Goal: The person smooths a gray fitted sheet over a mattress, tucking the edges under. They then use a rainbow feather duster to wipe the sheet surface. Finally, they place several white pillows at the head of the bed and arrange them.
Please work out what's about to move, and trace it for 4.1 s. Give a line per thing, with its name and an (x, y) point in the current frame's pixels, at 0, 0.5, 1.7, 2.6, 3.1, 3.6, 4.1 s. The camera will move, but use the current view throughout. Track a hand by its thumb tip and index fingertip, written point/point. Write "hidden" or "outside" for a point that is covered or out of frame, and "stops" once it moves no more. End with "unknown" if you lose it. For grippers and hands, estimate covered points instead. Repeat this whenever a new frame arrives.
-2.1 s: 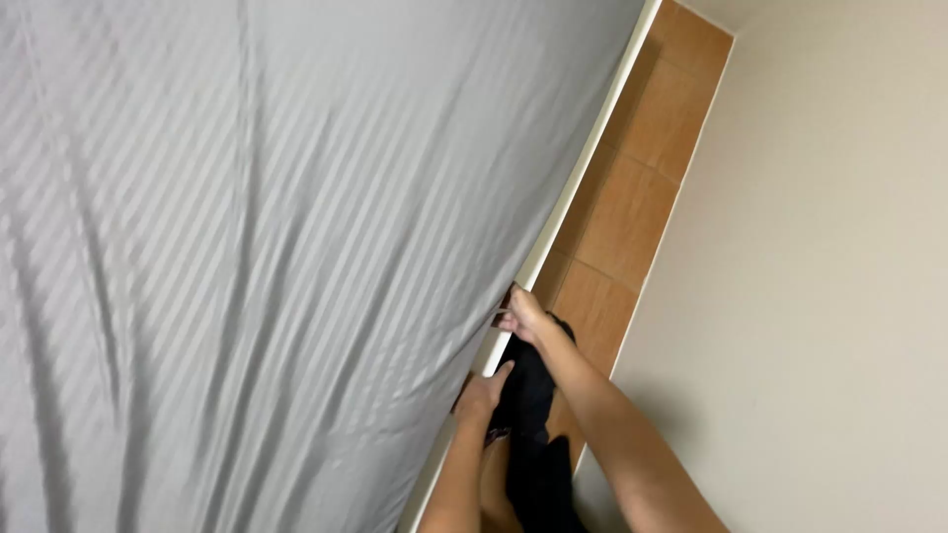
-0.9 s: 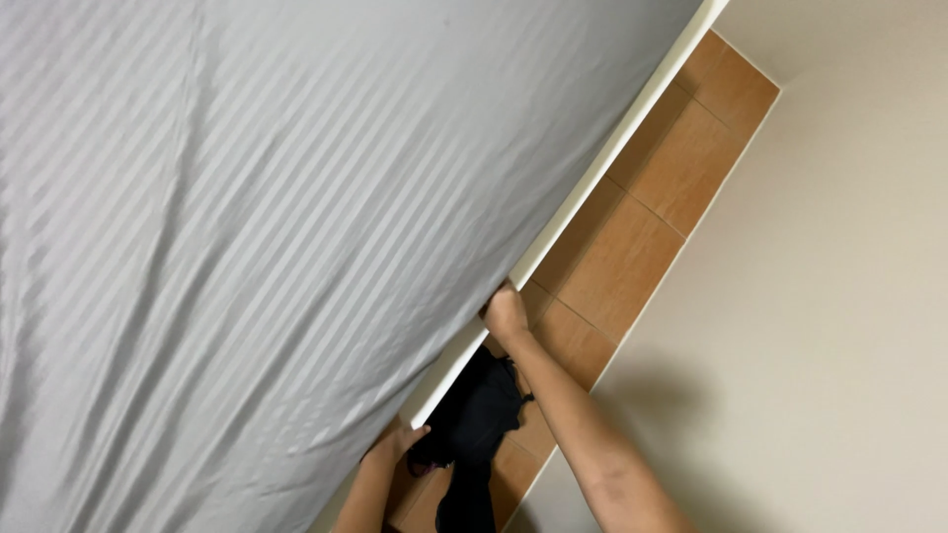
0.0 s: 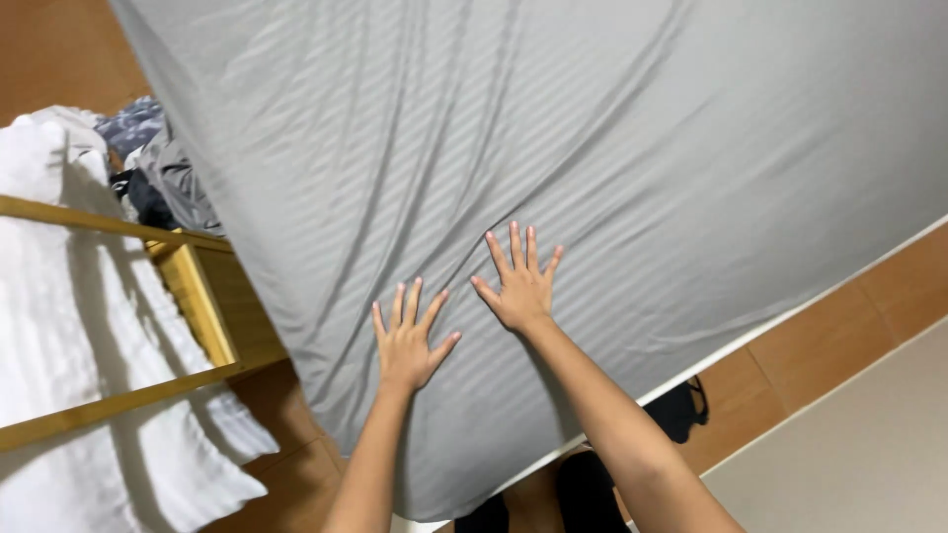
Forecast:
gray striped fitted sheet: (533, 178) (523, 180) (457, 60) outside stops
left hand: (461, 333)/(447, 291) (482, 333)/(444, 284) (448, 357)/(439, 279) (325, 299)/(314, 237) (290, 292)/(267, 214) (197, 209)/(168, 125) (128, 100)/(101, 21)
right hand: (473, 280)/(490, 232) (488, 316)/(506, 248) (438, 290)/(457, 225) (399, 296)/(416, 261) (398, 334)/(424, 291) (308, 275)/(346, 229) (230, 164)/(265, 126)

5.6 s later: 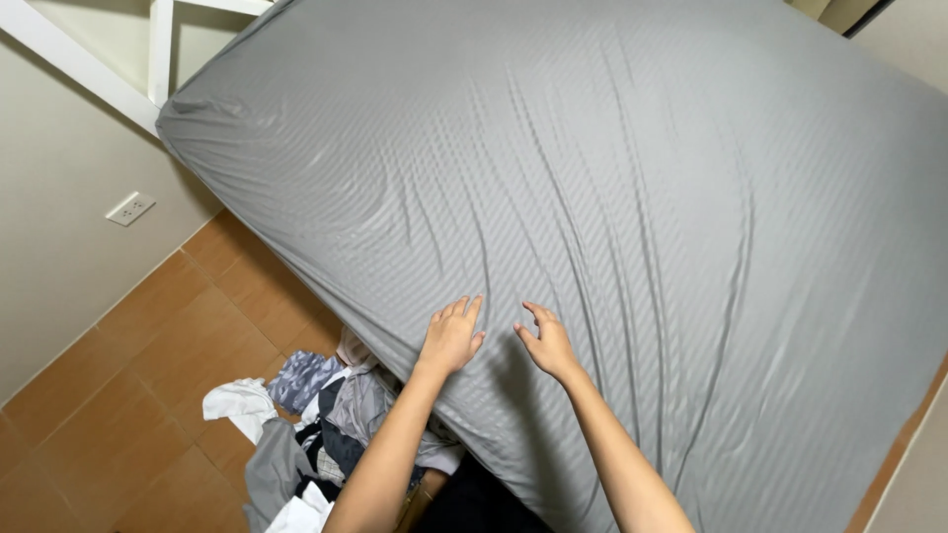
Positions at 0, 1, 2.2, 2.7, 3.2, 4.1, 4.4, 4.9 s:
gray striped fitted sheet: (578, 200) (578, 200) (526, 163) (549, 133) (499, 111) (489, 99) (498, 104) (460, 89)
left hand: (483, 334)/(478, 294) (484, 335)/(469, 293) (351, 197)/(378, 168) (382, 212)/(408, 198) (383, 183)/(386, 183) (350, 186)/(366, 194) (347, 190)/(359, 198) (312, 176)/(328, 170)
right hand: (517, 326)/(526, 301) (503, 331)/(507, 299) (378, 229)/(411, 214) (384, 213)/(419, 206) (382, 189)/(394, 192) (356, 193)/(351, 203) (355, 196)/(349, 206) (318, 170)/(324, 190)

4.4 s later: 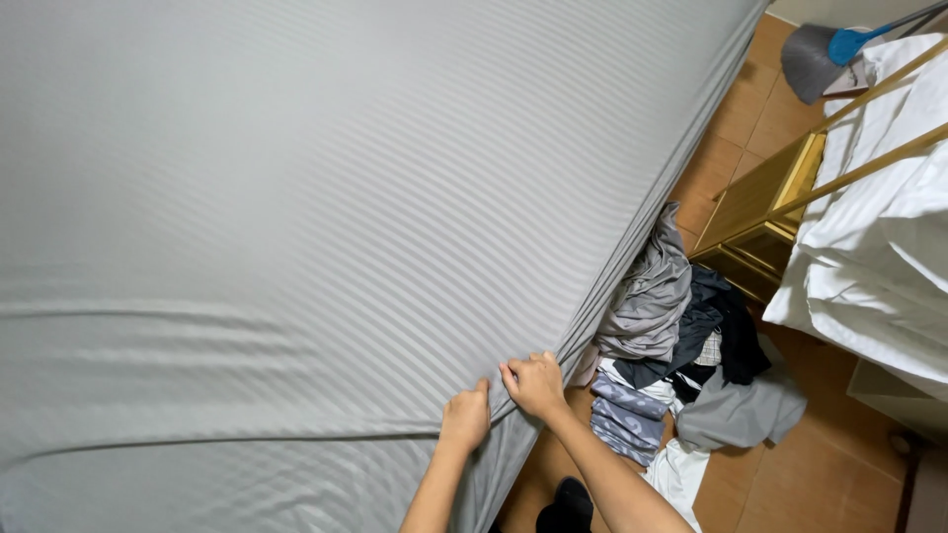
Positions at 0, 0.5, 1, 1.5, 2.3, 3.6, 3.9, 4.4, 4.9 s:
gray striped fitted sheet: (326, 207) (312, 256) (382, 285) (326, 384) (323, 381) (332, 375) (338, 398) (331, 406) (332, 393)
left hand: (479, 398)/(483, 380) (487, 442)/(470, 421) outside outside outside outside outside outside outside
right hand: (501, 365)/(512, 374) (477, 434)/(503, 415) outside/(408, 518) outside outside outside outside outside outside

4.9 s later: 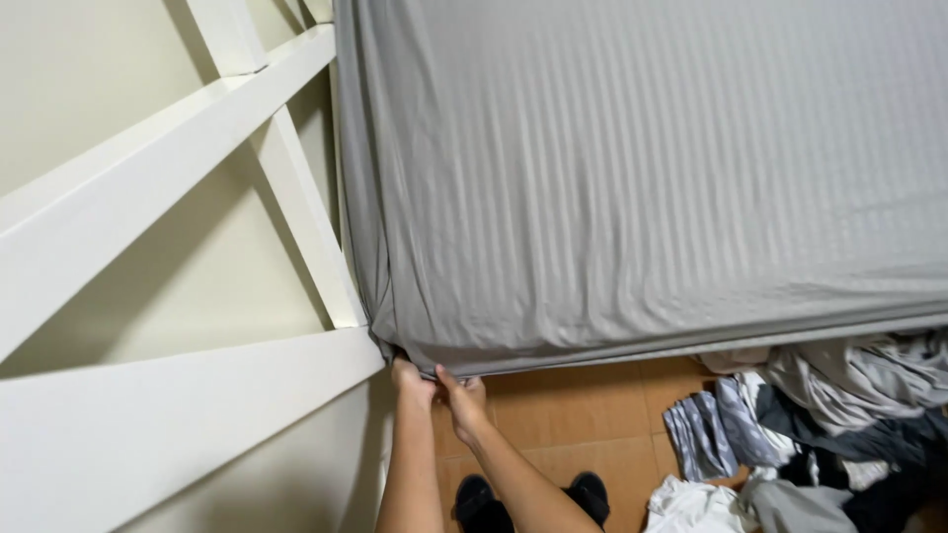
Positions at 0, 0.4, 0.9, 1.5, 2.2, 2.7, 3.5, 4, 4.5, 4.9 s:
gray striped fitted sheet: (637, 155) (647, 168) (634, 172) (628, 187) (688, 94) (614, 12) outside (648, 30) (695, 14) (800, 12)
left hand: (400, 348)/(414, 338) (407, 345)/(424, 349) (396, 366)/(396, 361) (395, 384)/(397, 376) (408, 277)/(386, 251) (344, 147)/(342, 154) (345, 140)/(347, 151) (357, 156)/(348, 156) (567, 175)/(555, 131) (739, 228)/(755, 181)
right hand: (441, 364)/(441, 365) (437, 370)/(438, 376) (433, 382)/(435, 380) (434, 379)/(431, 383) (448, 304)/(442, 300) (452, 148)/(455, 145) (416, 124)/(420, 119) (421, 141)/(424, 131) (594, 182)/(617, 153) (824, 247)/(866, 238)

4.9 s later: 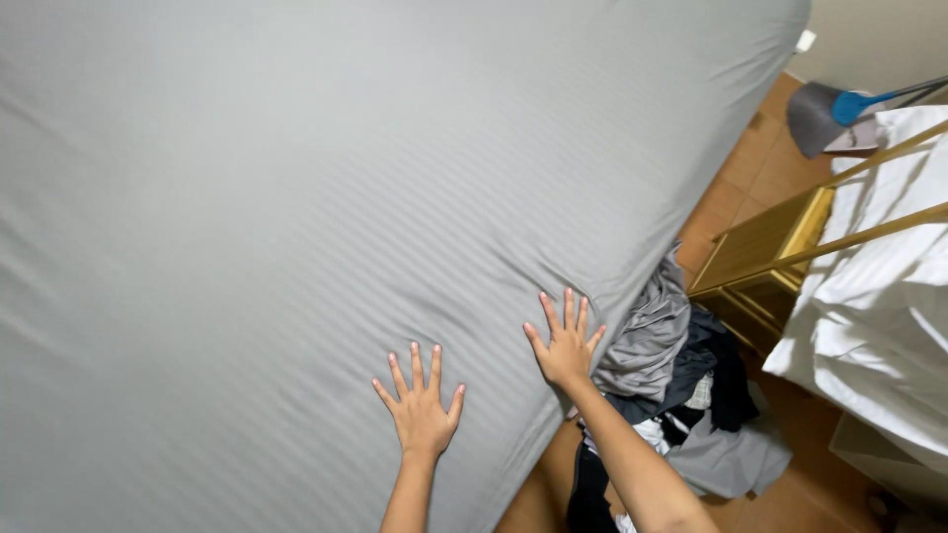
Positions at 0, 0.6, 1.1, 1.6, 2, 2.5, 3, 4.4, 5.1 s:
gray striped fitted sheet: (341, 222) (486, 126) (512, 69) (514, 29) (543, 5) (551, 7) (540, 9) outside outside
left hand: (460, 386)/(435, 347) (610, 236)/(584, 196) (639, 168)/(612, 130) (660, 117)/(632, 79) (696, 72)/(666, 40) (706, 47)/(691, 43) (695, 54)/(691, 49) outside (729, 27)/outside
right hand: (525, 327)/(541, 294) (644, 233)/(663, 206) (680, 170)/(702, 147) (690, 109)/(720, 91) (720, 82)/(742, 64) (776, 45)/(794, 54) (770, 65)/(776, 72) (765, 21)/(768, 29) (776, 22)/(779, 35)

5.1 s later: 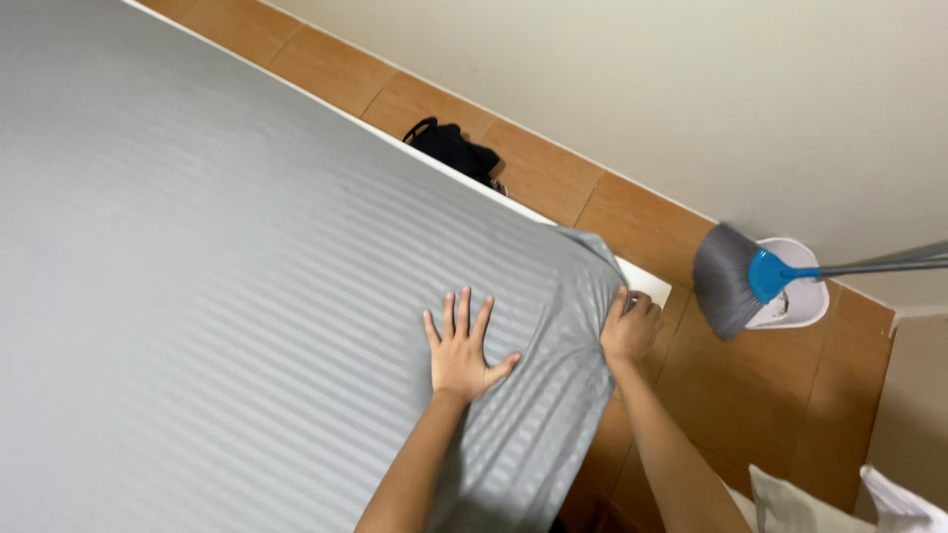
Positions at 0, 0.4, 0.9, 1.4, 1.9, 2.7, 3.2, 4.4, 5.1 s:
gray striped fitted sheet: (252, 296) (260, 311) (187, 394) (138, 467) (137, 494) (113, 477) outside outside outside
left hand: (520, 359)/(486, 300) (546, 371)/(503, 308) outside outside outside outside outside outside outside
right hand: (620, 291)/(628, 301) (584, 379)/(591, 393) (601, 391)/(603, 401) (519, 532)/outside outside/(493, 532) outside outside outside outside

